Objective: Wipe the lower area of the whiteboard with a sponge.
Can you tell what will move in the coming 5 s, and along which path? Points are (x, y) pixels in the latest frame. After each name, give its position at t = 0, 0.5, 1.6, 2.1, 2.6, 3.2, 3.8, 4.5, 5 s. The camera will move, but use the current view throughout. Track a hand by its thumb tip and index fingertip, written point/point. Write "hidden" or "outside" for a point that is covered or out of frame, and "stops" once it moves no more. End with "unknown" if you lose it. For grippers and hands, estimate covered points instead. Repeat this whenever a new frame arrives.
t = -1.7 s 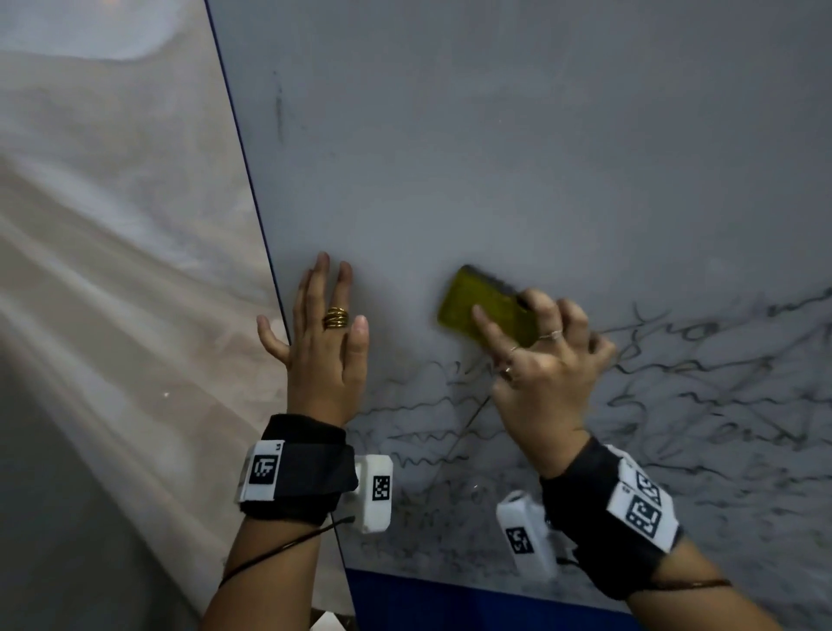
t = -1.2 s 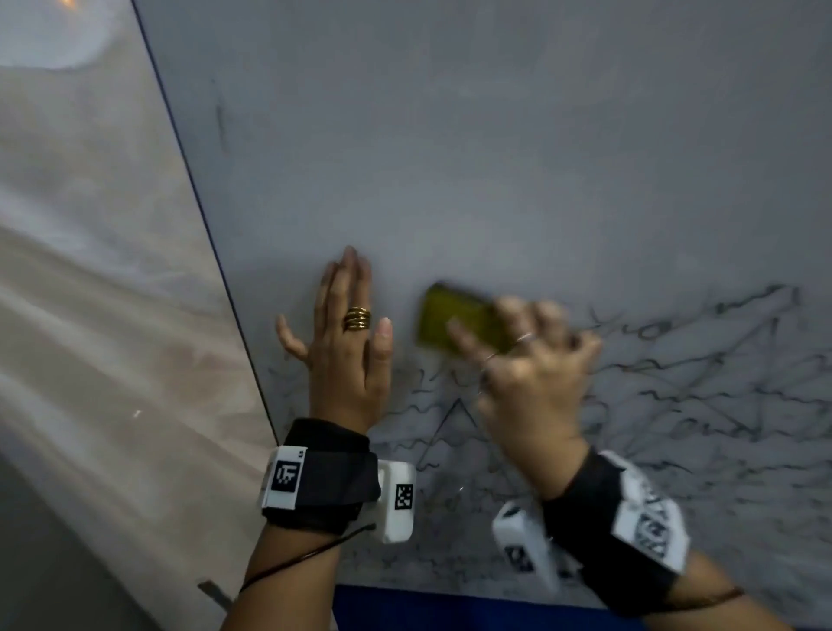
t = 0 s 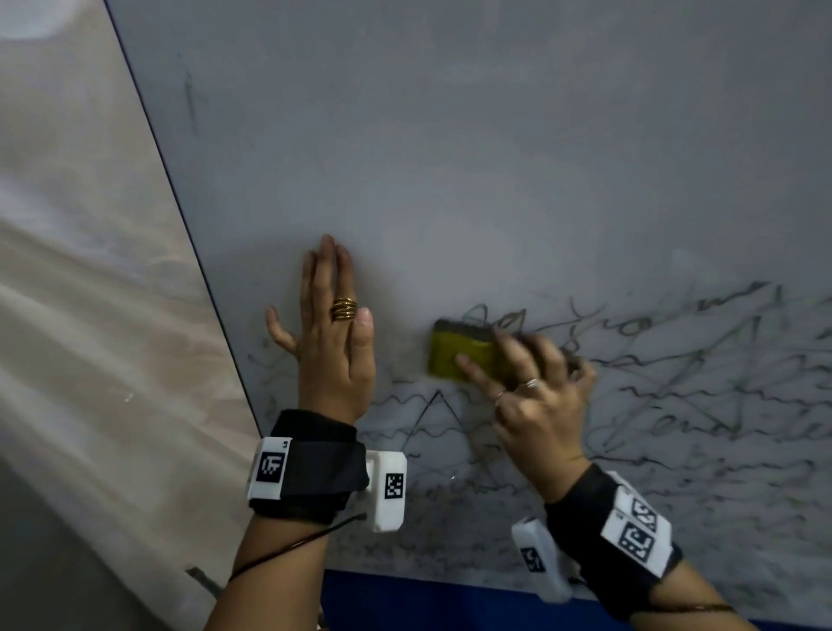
yellow and black sponge: (484, 355) (511, 355) (670, 337) (663, 392) (454, 421) (475, 425) (505, 391) (656, 363) (724, 370)
left hand: (364, 305)/(340, 246) (368, 311)/(344, 249) (466, 343)/(454, 285) (464, 342)/(454, 284) (405, 373)/(454, 302) (416, 375)/(459, 301) (434, 381)/(463, 300) (477, 356)/(460, 298) (488, 341)/(474, 290)
right hand: (499, 374)/(465, 342) (532, 385)/(506, 339) (631, 356)/(675, 317) (629, 392)/(678, 350) (427, 408)/(478, 361) (451, 414)/(520, 365) (482, 375)/(540, 335) (626, 349)/(695, 302) (699, 355)/(782, 303)

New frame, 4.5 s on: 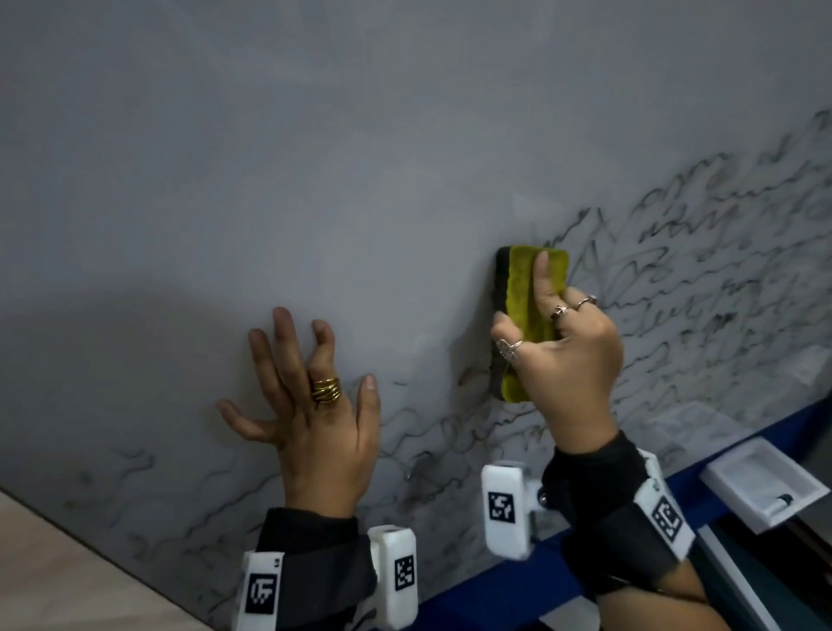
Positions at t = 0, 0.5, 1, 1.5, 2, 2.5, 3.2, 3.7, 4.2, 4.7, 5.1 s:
yellow and black sponge: (528, 320) (582, 304) (590, 279) (529, 295) (535, 321) (533, 337) (623, 263) (630, 252) (643, 226) (690, 177) (726, 161)
left hand: (363, 379)/(320, 325) (367, 361)/(331, 311) (407, 332)/(380, 272) (444, 325)/(420, 269) (452, 308)/(421, 256) (448, 311)/(422, 255) (483, 311)/(443, 253) (551, 285)/(517, 227) (569, 271)/(534, 230) (654, 246)/(619, 203) (696, 222)/(658, 179)
right hand: (498, 316)/(539, 250) (559, 299)/(603, 227) (560, 276)/(604, 200) (511, 322)/(514, 236) (527, 354)/(514, 277) (533, 367)/(506, 313) (598, 284)/(610, 216) (615, 280)/(625, 234) (633, 251)/(645, 208) (676, 208)/(706, 158) (705, 195)/(735, 147)

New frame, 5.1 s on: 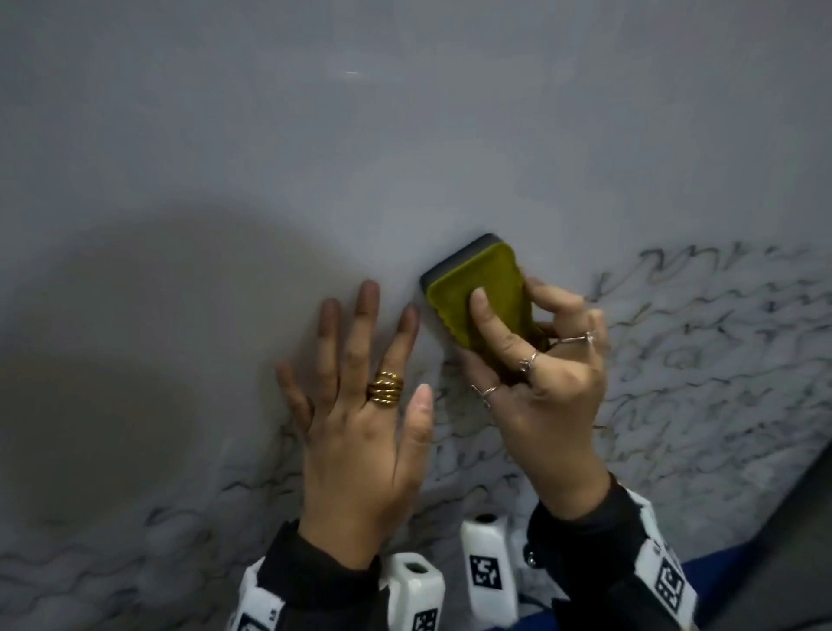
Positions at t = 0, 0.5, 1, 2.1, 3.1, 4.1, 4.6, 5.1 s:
yellow and black sponge: (482, 303) (569, 276) (683, 249) (700, 276) outside outside outside outside
left hand: (427, 379)/(409, 308) (491, 350)/(489, 274) (609, 332)/(596, 256) (595, 349)/(590, 261) (734, 337)/(726, 277) (759, 320)/(747, 267) (760, 318)/(745, 262) (753, 324)/(749, 264)
right hand: (464, 339)/(483, 290) (559, 312)/(577, 272) (658, 290)/(690, 247) (661, 328)/(708, 273) outside outside outside outside

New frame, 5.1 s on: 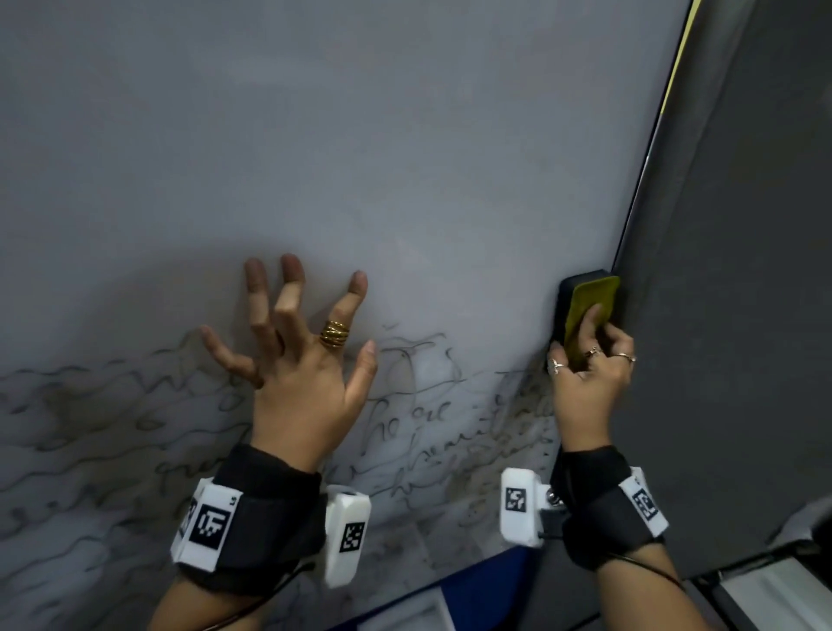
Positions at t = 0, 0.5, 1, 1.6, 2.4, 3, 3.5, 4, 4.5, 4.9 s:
yellow and black sponge: (584, 319) (573, 330) (498, 331) (502, 321) (315, 354) (208, 364) (170, 374) (169, 368) (6, 446) (90, 417)
left hand: (370, 345)/(359, 281) (346, 361)/(359, 278) (304, 381)/(336, 295) (177, 402)/(124, 308) (142, 435)/(75, 324) (23, 453)/outside (131, 447)/(142, 369) (221, 398)/(157, 350) (98, 461)/outside (119, 454)/(66, 396)
right hand: (551, 346)/(581, 309) (535, 348)/(571, 312) (466, 357)/(496, 320) (468, 345)/(507, 314) (283, 391)/(325, 348) (168, 402)/(201, 362) (236, 389)/(169, 361) (299, 353)/(291, 288) (298, 363)/(287, 291) (262, 369)/(286, 292)

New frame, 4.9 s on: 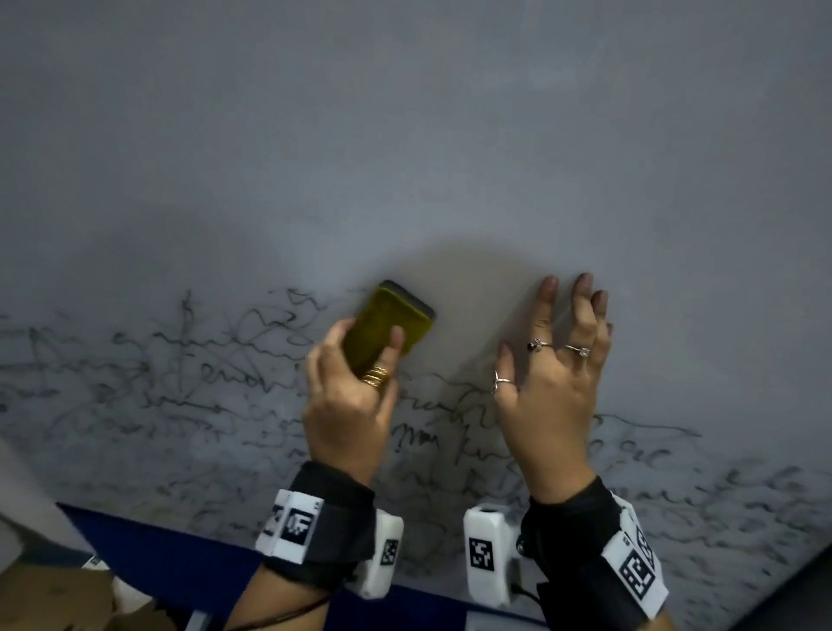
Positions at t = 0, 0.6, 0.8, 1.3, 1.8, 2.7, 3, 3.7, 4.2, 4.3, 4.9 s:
yellow and black sponge: (385, 334) (443, 361) (374, 339) (289, 308) (291, 314) (256, 314) (331, 327) (200, 325) (149, 330) (159, 330) (94, 317)
left hand: (390, 369)/(379, 314) (449, 398)/(464, 350) (398, 381)/(390, 319) (312, 338)/(269, 296) (312, 334)/(261, 276) (295, 341)/(259, 299) (341, 355)/(336, 314) (208, 352)/(170, 326) (168, 348)/(133, 320) (152, 347)/(143, 328) (108, 332)/(86, 311)
right hand: (510, 343)/(556, 283) (548, 363)/(562, 287) (527, 341)/(556, 288) (465, 322)/(538, 281) (376, 319)/(389, 271) (425, 313)/(441, 281) (421, 311)/(439, 282) (259, 331)/(255, 286) (240, 335)/(239, 288) (189, 332)/(178, 285) (163, 316)/(161, 286)

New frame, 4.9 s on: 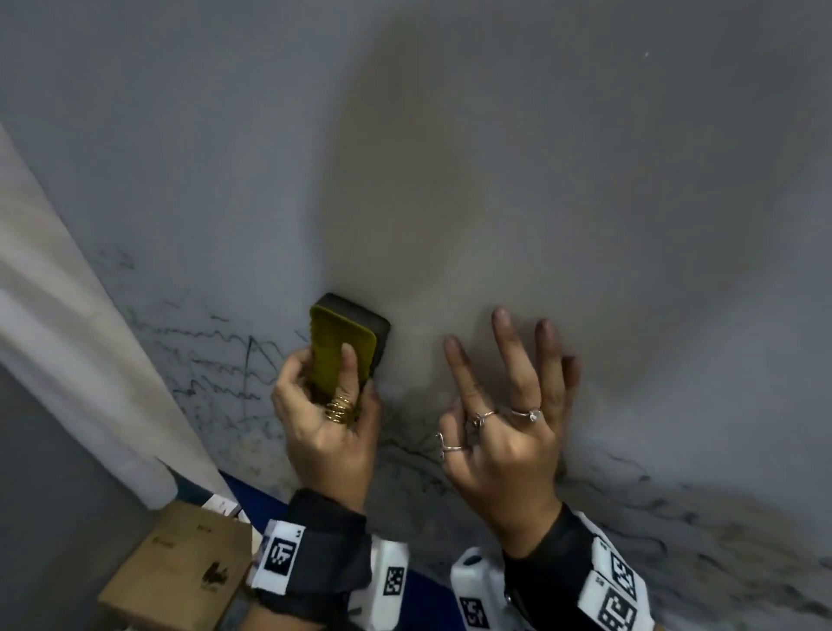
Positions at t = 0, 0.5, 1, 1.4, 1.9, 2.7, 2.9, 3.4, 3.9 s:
yellow and black sponge: (346, 351) (308, 344) (176, 319) (147, 293) (156, 268) (135, 317) (131, 327) (152, 346) (189, 357)
left hand: (365, 377)/(333, 340) (335, 374)/(293, 344) (226, 336)/(177, 306) (171, 316)/(120, 290) (164, 292)/(144, 265) (159, 334)/(112, 312) (164, 343)/(116, 326) (176, 365)/(134, 346) (192, 370)/(169, 353)
right hand: (471, 386)/(459, 334) (434, 376)/(439, 322) (340, 352)/(338, 291) (256, 322)/(262, 250) (244, 312)/(269, 252) (228, 306)/(271, 254) (232, 308)/(271, 257) (232, 305)/(269, 256) (257, 306)/(273, 257)

